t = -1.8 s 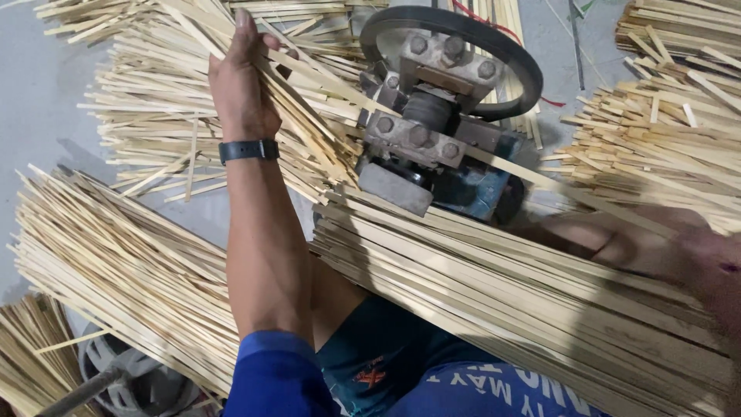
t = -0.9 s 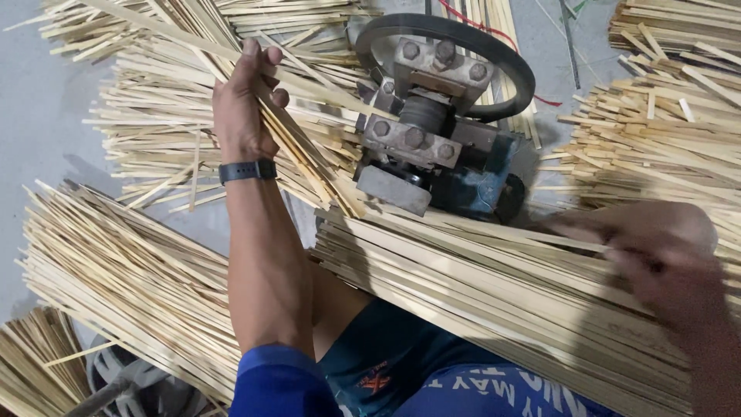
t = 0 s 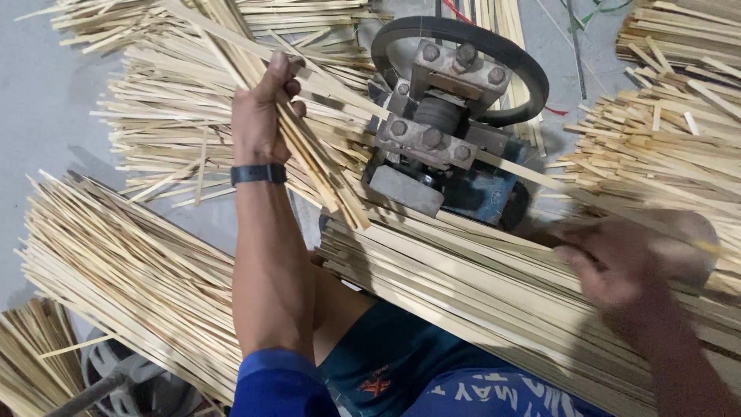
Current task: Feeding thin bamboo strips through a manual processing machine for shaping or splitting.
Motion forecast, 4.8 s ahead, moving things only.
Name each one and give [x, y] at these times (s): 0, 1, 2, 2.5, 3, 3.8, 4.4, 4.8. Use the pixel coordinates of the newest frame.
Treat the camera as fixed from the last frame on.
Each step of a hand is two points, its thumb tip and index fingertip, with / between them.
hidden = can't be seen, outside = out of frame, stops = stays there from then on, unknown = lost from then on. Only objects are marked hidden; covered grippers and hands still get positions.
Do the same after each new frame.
bunch of split bamboo strips: [266, 93] [240, 78] [244, 90] [263, 85] [215, 38] outside outside outside
large stack of flat bamboo strips: [527, 301] [527, 301] [527, 301] [527, 301] [527, 301] [527, 301] [527, 301] [548, 322]
left hand: [277, 54]/[285, 62] [234, 28]/[244, 31] [274, 73]/[267, 70] [282, 61]/[284, 57] outside/[231, 5] [86, 32]/[91, 36] [542, 232]/[570, 201] [531, 359]/[560, 333]
right hand: [573, 247]/[581, 236] [665, 233]/[672, 226] [619, 215]/[615, 193] [634, 232]/[646, 226] [595, 253]/[594, 241] [660, 340]/[648, 336] outside outside

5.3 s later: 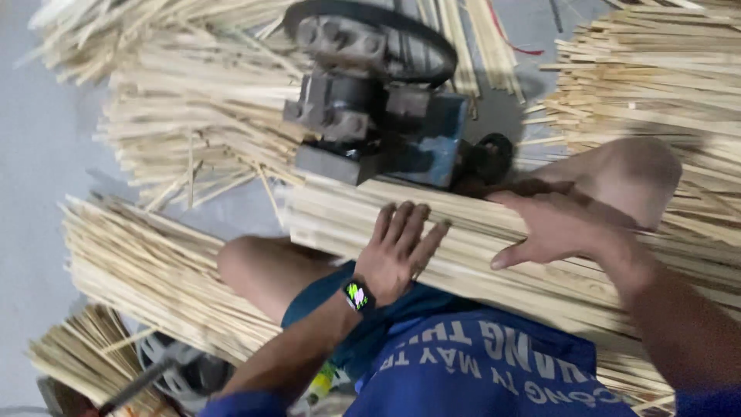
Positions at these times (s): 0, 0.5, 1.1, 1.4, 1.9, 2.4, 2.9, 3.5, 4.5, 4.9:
large stack of flat bamboo strips: [498, 249] [512, 233] [518, 243] [516, 261] [517, 253] stops
bunch of split bamboo strips: hidden hidden hidden hidden hidden hidden hidden [200, 91] [204, 73] [187, 99]
thin bamboo strip: hidden hidden hidden [605, 189] [537, 171] [219, 92] [125, 96] hidden hidden hidden
thin bamboo strip: hidden hidden hidden hidden hidden hidden [500, 207] [588, 162] [161, 73] hidden
thin bamboo strip: hidden hidden hidden hidden hidden hidden hidden hidden [602, 181] [549, 170]
left hand: [422, 253]/[445, 217] [429, 233]/[436, 196] [466, 250]/[442, 222] [413, 278]/[394, 244] [330, 211]/[318, 200] [228, 81]/[240, 79] [166, 91]/[175, 79] [216, 95]/[235, 98] [217, 80]/[237, 75] [188, 92]/[197, 89]
right hand: [497, 265]/[493, 196] [512, 245]/[509, 194] [555, 234]/[554, 225] [641, 208]/[644, 200] [541, 184]/[556, 160] [509, 167]/[499, 133] [489, 182]/[471, 162] [592, 171]/[601, 171] [651, 200]/[650, 196] [606, 199]/[600, 177]

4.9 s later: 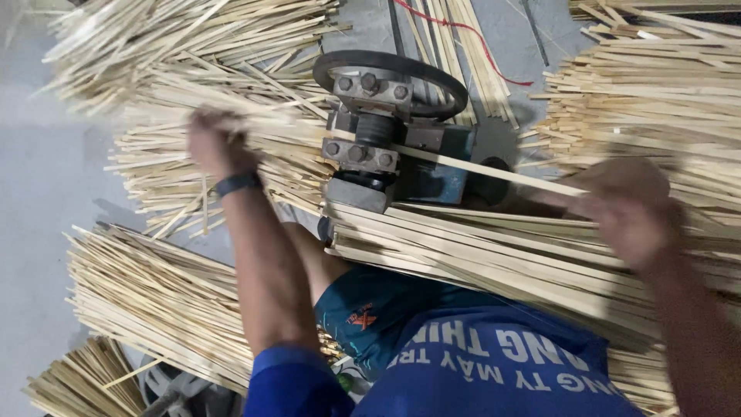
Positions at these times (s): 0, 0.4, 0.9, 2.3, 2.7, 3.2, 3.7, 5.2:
bunch of split bamboo strips: [197, 119] [155, 128] [239, 111] [254, 111] [239, 106] [239, 88] [158, 178] [226, 130]
thin bamboo strip: [544, 185] [401, 151] [171, 101] hidden hidden hidden hidden hidden
thin bamboo strip: hidden hidden hidden [448, 152] [144, 87] hidden hidden hidden
thin bamboo strip: hidden hidden hidden hidden hidden [608, 209] [503, 164] hidden
left hand: [198, 112]/[207, 109] [194, 131]/[218, 130] [245, 105]/[263, 103] [262, 100]/[275, 111] [246, 99]/[259, 99] [239, 67]/[256, 74] [181, 172]/[200, 169] [256, 121]/[264, 128]
right hand: [598, 212]/[591, 191] [555, 195]/[577, 173] [550, 230]/[553, 213] [527, 214]/[528, 193] [548, 226]/[546, 217] [675, 226]/[654, 228] [520, 176]/[531, 163] [604, 199]/[614, 190]

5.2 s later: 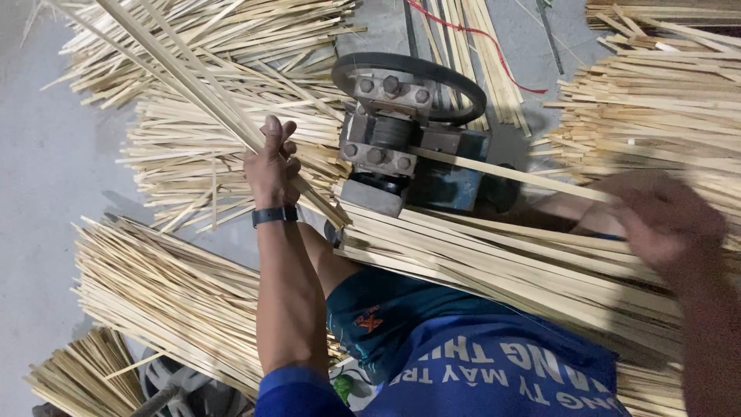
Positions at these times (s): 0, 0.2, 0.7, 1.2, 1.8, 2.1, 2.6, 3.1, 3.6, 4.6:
bunch of split bamboo strips: [237, 125] [243, 119] [248, 105] [198, 110] [247, 121] [255, 118] [244, 113] [198, 121] [229, 125] [253, 119]
thin bamboo strip: [591, 195] [487, 165] [236, 103] hidden hidden hidden hidden hidden hidden hidden
thin bamboo strip: hidden hidden [547, 235] [599, 232] [501, 163] [346, 131] [198, 89] hidden hidden hidden
thin bamboo strip: hidden hidden hidden hidden hidden hidden [619, 210] [515, 173] [341, 131] hidden
left hand: [268, 117]/[275, 125] [271, 112]/[277, 118] [261, 95]/[279, 99] [192, 95]/[219, 97] [267, 107]/[276, 115] [269, 100]/[288, 108] [254, 94]/[267, 101] [195, 105]/[216, 109] [234, 110]/[256, 122] [262, 102]/[286, 112]
right hand: [613, 208]/[624, 199] [549, 193]/[557, 173] [556, 236]/[554, 229] [616, 245]/[616, 233] [531, 184]/[545, 170] [568, 212]/[580, 201] [659, 224]/[665, 221] [561, 192]/[561, 177] [556, 221]/[566, 209] [533, 211]/[533, 196]

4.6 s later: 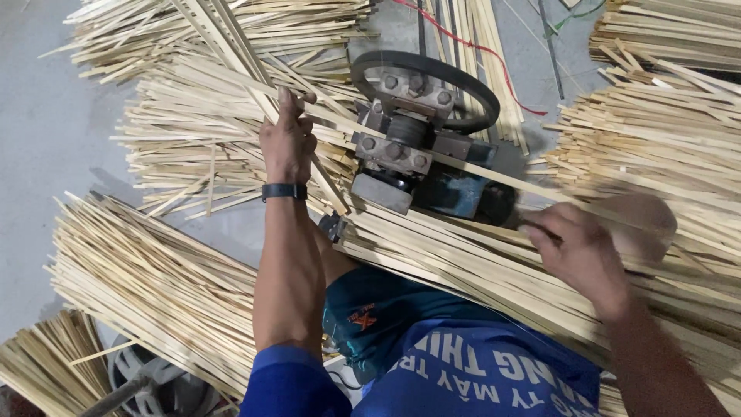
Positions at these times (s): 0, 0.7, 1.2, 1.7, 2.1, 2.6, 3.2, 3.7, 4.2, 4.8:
bunch of split bamboo strips: [272, 104] [205, 90] [257, 104] [268, 101] [209, 103] [258, 116] [270, 104] [249, 97] [169, 124] [258, 106]
thin bamboo strip: hidden [589, 217] [439, 158] [233, 79] hidden hidden hidden hidden hidden hidden
thin bamboo strip: hidden hidden hidden hidden [612, 249] [590, 214] [331, 120] hidden hidden hidden
thin bamboo strip: hidden hidden hidden hidden hidden hidden hidden [577, 212] [452, 168] [223, 82]
left hand: [285, 88]/[306, 102] [210, 78]/[233, 79] [263, 92]/[281, 106] [277, 81]/[290, 93] [210, 84]/[233, 95] [277, 101]/[289, 118] [288, 89]/[305, 103] [258, 77]/[274, 88] [182, 100]/[208, 109] [263, 89]/[287, 98]
right hand: [533, 226]/[534, 212] [605, 229]/[612, 217] [526, 230]/[531, 214] [584, 253]/[587, 245] [680, 269]/[677, 277] [639, 238]/[645, 237] [549, 258]/[549, 253] [600, 223]/[606, 221] [577, 222]/[586, 210] [641, 258]/[647, 259]

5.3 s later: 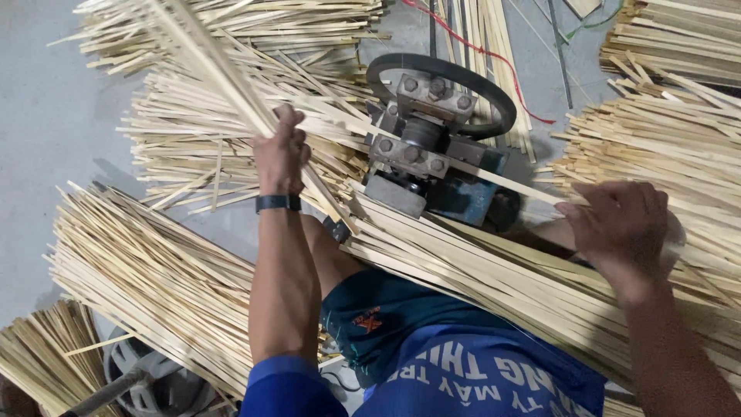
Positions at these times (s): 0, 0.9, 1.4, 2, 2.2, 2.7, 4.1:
bunch of split bamboo strips: [261, 116] [252, 88] [149, 102] [277, 99] [273, 89] [208, 104] [284, 99]
thin bamboo strip: [498, 180] [221, 65] hidden hidden hidden hidden hidden
thin bamboo strip: hidden [625, 231] [471, 175] [218, 66] hidden hidden hidden
thin bamboo strip: hidden hidden hidden [586, 254] [629, 236] [508, 181] hidden
left hand: [280, 103]/[285, 115] [262, 65]/[276, 78] [143, 68]/[171, 74] [295, 83]/[302, 97] [287, 71]/[296, 86] [224, 87]/[237, 100] [302, 75]/[303, 82]
right hand: [561, 213]/[579, 198] [677, 255]/[676, 255] [565, 229]/[582, 222] [603, 265]/[601, 254] [644, 254]/[649, 251] [537, 201]/[546, 180] [548, 194]/[558, 180]

